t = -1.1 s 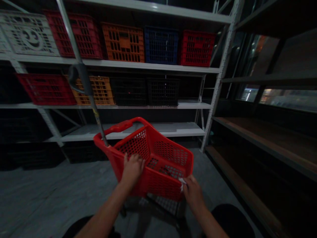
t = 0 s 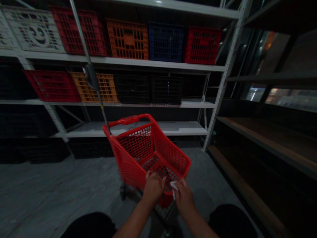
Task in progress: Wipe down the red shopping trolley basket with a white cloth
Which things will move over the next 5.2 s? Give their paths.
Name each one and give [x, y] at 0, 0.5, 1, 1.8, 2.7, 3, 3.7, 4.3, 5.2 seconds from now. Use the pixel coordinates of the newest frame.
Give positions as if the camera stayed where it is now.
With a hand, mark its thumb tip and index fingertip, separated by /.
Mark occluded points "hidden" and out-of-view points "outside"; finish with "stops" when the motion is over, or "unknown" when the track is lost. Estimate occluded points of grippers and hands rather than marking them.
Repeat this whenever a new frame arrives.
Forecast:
white cloth: [174, 187] [185, 169] [180, 180] [164, 199] [174, 179] [171, 172] [165, 190] [159, 188] [159, 169]
left hand: [165, 177]/[163, 183] [161, 181]/[159, 188] [161, 187]/[159, 195] [153, 189]/[150, 197] [168, 191]/[164, 193] [162, 192]/[158, 197] [152, 201]/[146, 204] [146, 199]/[140, 204] [160, 182]/[154, 186]
right hand: [178, 188]/[172, 184] [186, 171]/[181, 168] [183, 180]/[177, 177] [165, 202]/[160, 193] [174, 179]/[170, 179] [173, 174]/[170, 175] [165, 188]/[162, 190] [160, 188]/[156, 188] [161, 169]/[157, 168]

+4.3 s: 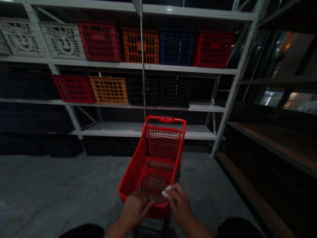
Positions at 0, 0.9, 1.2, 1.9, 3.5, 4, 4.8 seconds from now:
white cloth: [167, 192] [167, 173] [172, 162] [162, 172] [166, 171] [169, 162] [190, 155]
left hand: [153, 202]/[147, 207] [167, 186]/[161, 190] [164, 190]/[159, 196] [152, 192]/[147, 198] [150, 175]/[146, 178] [150, 176]/[145, 179] [140, 176]/[135, 179]
right hand: [168, 193]/[164, 192] [168, 173]/[165, 171] [172, 165]/[169, 166] [163, 173]/[160, 175] [169, 164]/[165, 166] [170, 163]/[168, 165] [192, 152]/[189, 151]

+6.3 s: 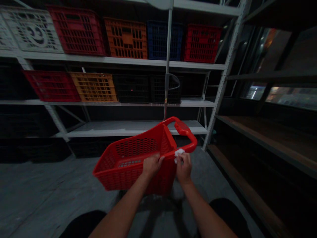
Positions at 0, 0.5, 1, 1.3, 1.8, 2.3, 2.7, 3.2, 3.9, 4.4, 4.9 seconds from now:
red shopping trolley: [148, 163] [145, 161] [144, 163] [143, 162] [142, 164] [140, 159] [138, 156] [137, 156] [136, 155] [136, 153] [139, 152]
white cloth: [179, 154] [184, 152] [184, 148] [177, 145] [180, 147] [177, 150] [171, 142] [165, 136] [149, 156] [149, 146] [166, 136]
left hand: [163, 156]/[159, 160] [159, 158]/[155, 161] [151, 163]/[146, 163] [147, 164]/[143, 165] [143, 161]/[143, 162] [170, 163]/[167, 164] [157, 163]/[154, 171] [164, 161]/[158, 161] [154, 162]/[147, 162] [149, 163]/[144, 159] [147, 164]/[141, 162]
right hand: [183, 155]/[181, 154] [185, 155]/[182, 151] [185, 147]/[182, 151] [180, 145]/[178, 150] [185, 149]/[181, 147] [179, 154]/[175, 152] [172, 144]/[168, 143] [167, 137]/[164, 138] [149, 153]/[149, 156] [152, 145]/[149, 148] [168, 138]/[166, 139]

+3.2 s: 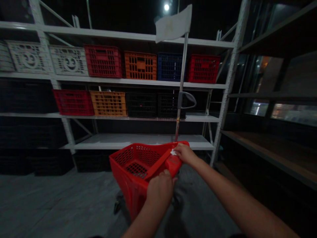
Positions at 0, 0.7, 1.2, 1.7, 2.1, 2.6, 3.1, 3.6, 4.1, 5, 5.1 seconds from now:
red shopping trolley: [148, 172] [146, 170] [146, 168] [149, 167] [153, 169] [155, 172] [155, 173] [152, 175] [147, 176] stops
white cloth: [174, 152] [159, 172] [158, 162] [174, 151] [177, 156] [181, 164] [180, 166] [180, 158] [172, 159] [173, 164] [168, 168]
left hand: [175, 179]/[168, 178] [165, 180]/[157, 180] [160, 180]/[154, 176] [158, 181]/[151, 178] [158, 181]/[151, 176] [154, 180]/[149, 177] [153, 179]/[147, 180] [145, 186]/[139, 179] [165, 173]/[152, 161] [156, 178]/[145, 164] [155, 178]/[145, 163]
right hand: [176, 153]/[173, 154] [159, 169]/[159, 172] [161, 160]/[158, 164] [177, 153]/[174, 155] [179, 155]/[177, 156] [183, 166]/[180, 163] [184, 167]/[181, 163] [183, 158]/[178, 158] [173, 158]/[169, 159] [171, 161]/[169, 163] [169, 165]/[168, 166]

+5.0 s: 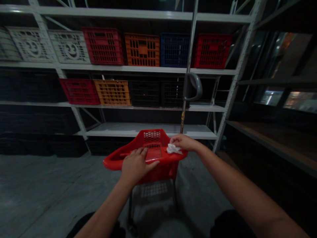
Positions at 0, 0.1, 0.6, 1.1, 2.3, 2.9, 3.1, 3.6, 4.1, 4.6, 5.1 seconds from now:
red shopping trolley: [150, 160] [150, 160] [152, 158] [151, 158] [152, 158] [149, 156] [150, 157] [153, 159] [158, 156] [159, 157] [159, 158]
white cloth: [173, 149] [169, 152] [187, 152] [177, 153] [183, 155] [154, 150] [158, 156] [165, 158] [169, 159] [169, 159] [168, 156]
left hand: [157, 160]/[148, 148] [156, 160]/[147, 147] [155, 160]/[147, 147] [151, 160]/[144, 146] [145, 160]/[141, 146] [154, 164]/[147, 150] [148, 163]/[144, 150] [144, 164]/[142, 150] [155, 162]/[155, 153] [159, 158]/[156, 164] [149, 160]/[146, 167]
right hand: [171, 147]/[170, 148] [170, 150]/[168, 150] [190, 156]/[186, 158] [173, 161]/[168, 157] [185, 154]/[183, 151] [156, 150]/[155, 153] [160, 155]/[157, 157] [169, 160]/[166, 163] [174, 162]/[172, 159] [170, 159]/[169, 160] [169, 157]/[166, 157]

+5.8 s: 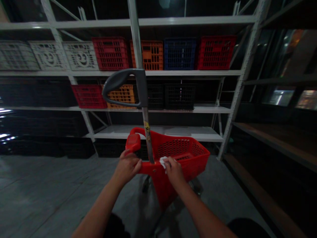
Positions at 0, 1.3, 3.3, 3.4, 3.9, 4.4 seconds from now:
white cloth: [163, 162] [182, 167] [151, 136] [149, 140] [150, 162] [202, 167]
left hand: [141, 162]/[140, 166] [144, 162]/[135, 165] [141, 163]/[135, 168] [141, 163]/[135, 168] [141, 162]/[136, 166] [140, 161]/[133, 165]
right hand: [167, 164]/[163, 163] [187, 168]/[183, 168] [150, 137]/[149, 139] [150, 142]/[149, 144] [149, 161]/[147, 163] [206, 169]/[201, 167]

